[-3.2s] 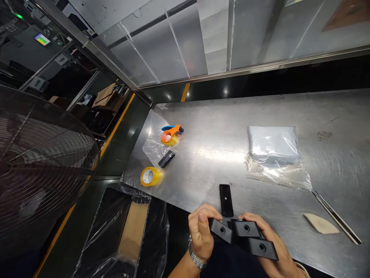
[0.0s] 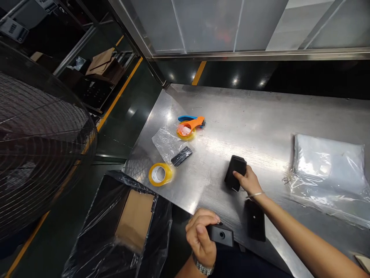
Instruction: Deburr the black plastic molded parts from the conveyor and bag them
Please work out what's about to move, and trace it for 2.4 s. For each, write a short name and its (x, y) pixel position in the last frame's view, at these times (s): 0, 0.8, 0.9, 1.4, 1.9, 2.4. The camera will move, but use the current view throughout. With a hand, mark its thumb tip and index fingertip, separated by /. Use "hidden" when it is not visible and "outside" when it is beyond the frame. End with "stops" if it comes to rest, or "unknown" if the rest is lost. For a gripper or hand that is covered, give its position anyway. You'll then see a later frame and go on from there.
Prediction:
black plastic molded part: (221, 236) (217, 237) (219, 237) (224, 243) (239, 249) (261, 270)
pair of black plastic molded parts: (235, 172) (233, 202) (234, 208) (231, 175) (238, 174) (274, 223)
left hand: (199, 225)/(219, 225) (194, 224)/(215, 225) (196, 224)/(216, 225) (202, 230)/(223, 230) (213, 228)/(236, 236) (229, 243)/(255, 252)
right hand: (234, 167)/(236, 165) (233, 204)/(229, 192) (235, 208)/(231, 195) (228, 171)/(230, 168) (237, 170)/(237, 166) (271, 221)/(280, 209)

